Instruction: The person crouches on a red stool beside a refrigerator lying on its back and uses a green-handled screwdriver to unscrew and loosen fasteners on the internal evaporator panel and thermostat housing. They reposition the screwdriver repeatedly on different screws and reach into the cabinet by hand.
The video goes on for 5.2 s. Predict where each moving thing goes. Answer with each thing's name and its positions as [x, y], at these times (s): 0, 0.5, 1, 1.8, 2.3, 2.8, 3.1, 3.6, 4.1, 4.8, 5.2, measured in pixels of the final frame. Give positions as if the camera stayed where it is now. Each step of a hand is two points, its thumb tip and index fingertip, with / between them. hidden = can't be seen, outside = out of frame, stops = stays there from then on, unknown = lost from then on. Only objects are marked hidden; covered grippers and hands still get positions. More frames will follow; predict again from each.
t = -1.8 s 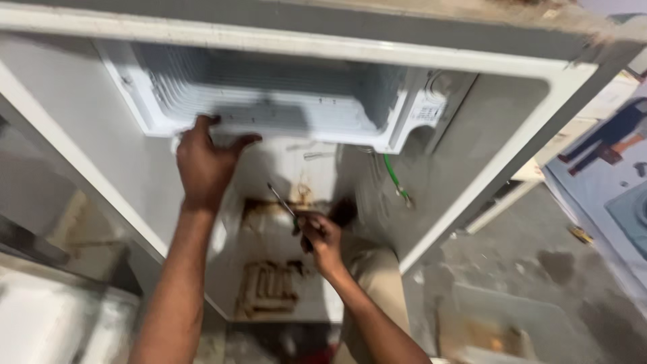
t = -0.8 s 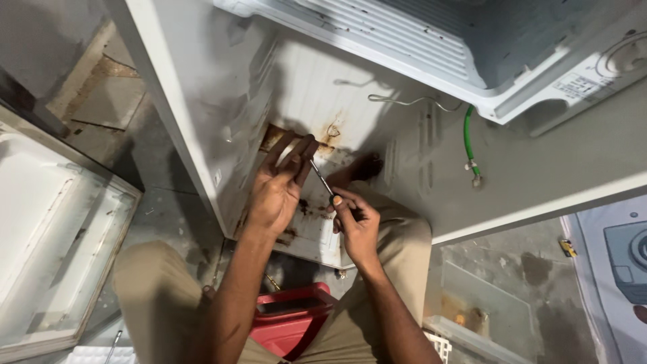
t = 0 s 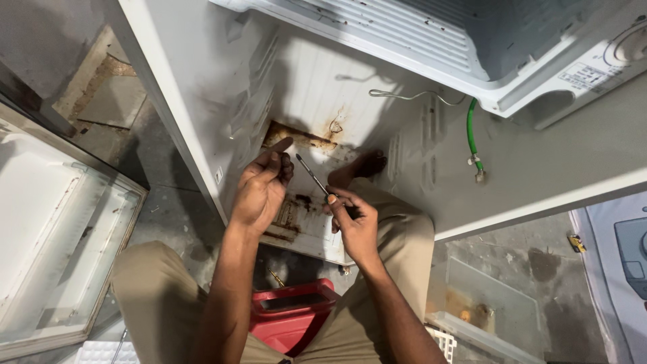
green-handled screwdriver: [328, 193] [325, 200] [323, 199] [304, 211] [304, 205] [317, 195] [320, 197] [321, 196] [326, 189] [366, 176] [364, 178]
small metal screw: hidden [290, 163] [288, 163] [282, 171] [298, 161] [317, 153] [322, 153] [322, 154] [332, 145] [401, 138] [403, 144]
left hand: [276, 157]/[288, 143] [275, 160]/[286, 154] [278, 163]/[287, 159] [279, 166]/[291, 168] [290, 175]/[300, 158] [285, 285]/[320, 270] [293, 340]/[335, 318] [292, 355]/[340, 330] [323, 220]/[320, 200] [345, 190]/[351, 207] [337, 188]/[342, 211]
right hand: [332, 199]/[329, 190] [327, 204]/[325, 193] [325, 204]/[324, 194] [312, 218]/[302, 207] [306, 217]/[305, 202] [318, 213]/[322, 196] [321, 213]/[324, 195] [320, 212]/[324, 194] [328, 206]/[328, 191] [367, 186]/[366, 173] [374, 181]/[377, 168]

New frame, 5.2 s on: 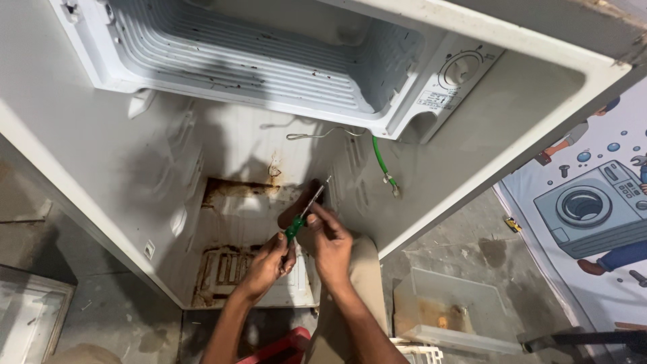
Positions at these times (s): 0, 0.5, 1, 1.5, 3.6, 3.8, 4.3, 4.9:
green-handled screwdriver: [302, 217] [301, 227] [292, 208] [300, 61] [288, 292] [259, 280] [233, 309] [217, 330]
small metal screw: [329, 179] [339, 196] [343, 189] [374, 59] hidden hidden hidden hidden
left hand: [280, 233]/[291, 254] [281, 239]/[285, 258] [266, 220]/[265, 225] [268, 68]/[258, 63] unknown
right hand: [311, 219]/[312, 206] [346, 204]/[341, 193] [349, 192]/[341, 183] [380, 69]/[376, 50] [297, 261]/[291, 241] [255, 281]/[244, 273] [227, 316]/[223, 314] [219, 333]/[216, 330]

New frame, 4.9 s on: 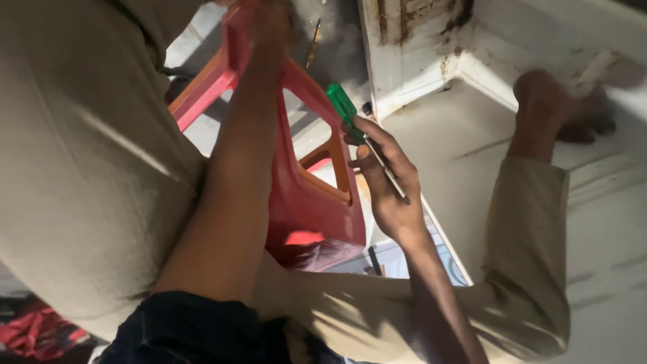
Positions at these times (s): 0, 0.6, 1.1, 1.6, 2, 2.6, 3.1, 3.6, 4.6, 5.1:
green-handled screwdriver: [363, 138] [375, 129] [370, 136] [371, 133] [379, 132] [432, 230] [380, 237] [401, 245] [408, 247] [538, 322]
small metal screw: hidden hidden hidden hidden hidden hidden hidden [430, 170] [436, 149] hidden
left hand: [292, 24]/[282, 22] [301, 19]/[290, 14] [295, 18]/[292, 17] outside outside [467, 57]/[493, 56] [395, 152]/[419, 148] [418, 166]/[439, 169] [423, 153]/[440, 150] outside/[644, 255]
right hand: [363, 156]/[360, 125] [376, 139]/[369, 116] [369, 143]/[362, 125] [369, 145]/[361, 120] [369, 152]/[373, 116] [428, 242]/[444, 212] [368, 263]/[385, 238] [388, 265]/[402, 246] [391, 262]/[409, 244] [505, 329]/[547, 315]

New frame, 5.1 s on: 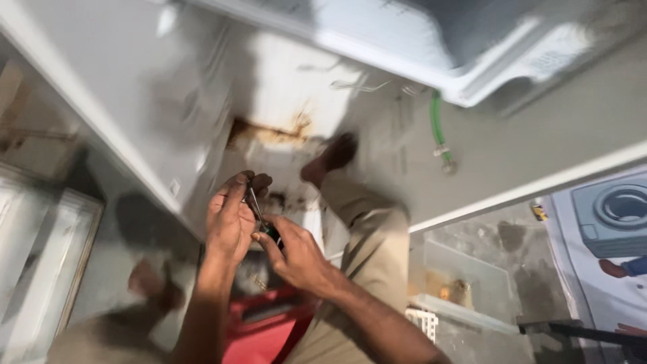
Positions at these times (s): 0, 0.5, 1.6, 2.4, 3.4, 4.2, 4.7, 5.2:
green-handled screwdriver: [260, 221] [335, 185] [346, 168] [434, 108] [428, 109] [428, 110] stops
small metal screw: hidden hidden [470, 39] [489, 45] [491, 39] hidden hidden hidden
left hand: [241, 184]/[253, 178] [437, 46]/[446, 55] [460, 40]/[468, 33] [480, 46]/[484, 39] [482, 44]/[485, 42] [484, 30]/[476, 33] [483, 36]/[481, 32] [485, 29]/[476, 33]
right hand: [259, 237]/[264, 216] [334, 177]/[333, 162] [344, 171]/[345, 154] [441, 112]/[436, 89] [435, 114]/[426, 97] [434, 114]/[423, 97] [433, 115]/[421, 98] [430, 116]/[419, 99]

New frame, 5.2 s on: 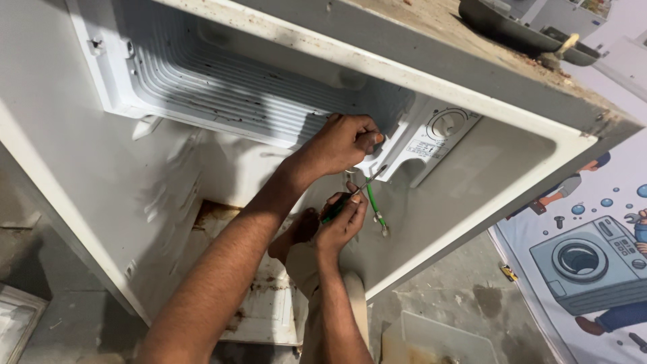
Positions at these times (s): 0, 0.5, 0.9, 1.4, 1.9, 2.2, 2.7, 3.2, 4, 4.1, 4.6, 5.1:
green-handled screwdriver: [353, 195] [352, 197] [349, 192] [351, 193] [350, 196] [349, 195] [348, 196] [350, 196] [348, 196] [348, 196] [342, 194] [313, 156]
left hand: [379, 137]/[376, 138] [379, 142]/[378, 138] [378, 139]/[375, 136] [377, 142]/[379, 137] [378, 145]/[374, 141] [378, 145]/[379, 138] [379, 144]/[378, 139] [379, 145]/[380, 138] [378, 146]/[373, 145] [378, 145]/[371, 146] [380, 145]/[381, 137] [342, 96]/[350, 111]
right hand: [358, 198]/[348, 185] [356, 199]/[347, 186] [353, 196]/[344, 183] [354, 198]/[344, 185] [354, 199]/[345, 186] [354, 198]/[344, 186] [354, 199]/[344, 187] [354, 199]/[344, 187] [352, 199]/[343, 187] [352, 200]/[343, 187] [347, 195]/[337, 184] [327, 158]/[323, 146]

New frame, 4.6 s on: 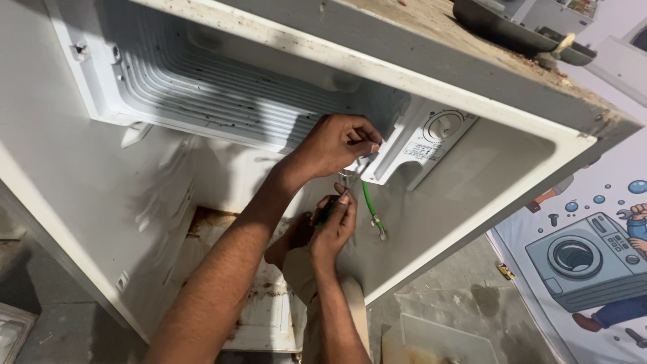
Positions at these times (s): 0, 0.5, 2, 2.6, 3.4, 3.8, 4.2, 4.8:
green-handled screwdriver: [340, 198] [310, 160] [312, 139] [316, 138] [313, 136] [314, 130] [309, 132] [313, 135]
left hand: [378, 148]/[378, 140] [339, 99]/[346, 114] [267, 133]/[266, 133] [272, 130]/[272, 131] [269, 133]/[277, 124] [283, 118]/[274, 134] [275, 138]/[286, 121] [280, 118]/[285, 129]
right hand: [345, 199]/[334, 188] [324, 162]/[320, 149] [318, 143]/[328, 125] [322, 143]/[332, 125] [318, 136]/[325, 129] [314, 137]/[331, 125] [317, 132]/[333, 126] [317, 138]/[338, 119]

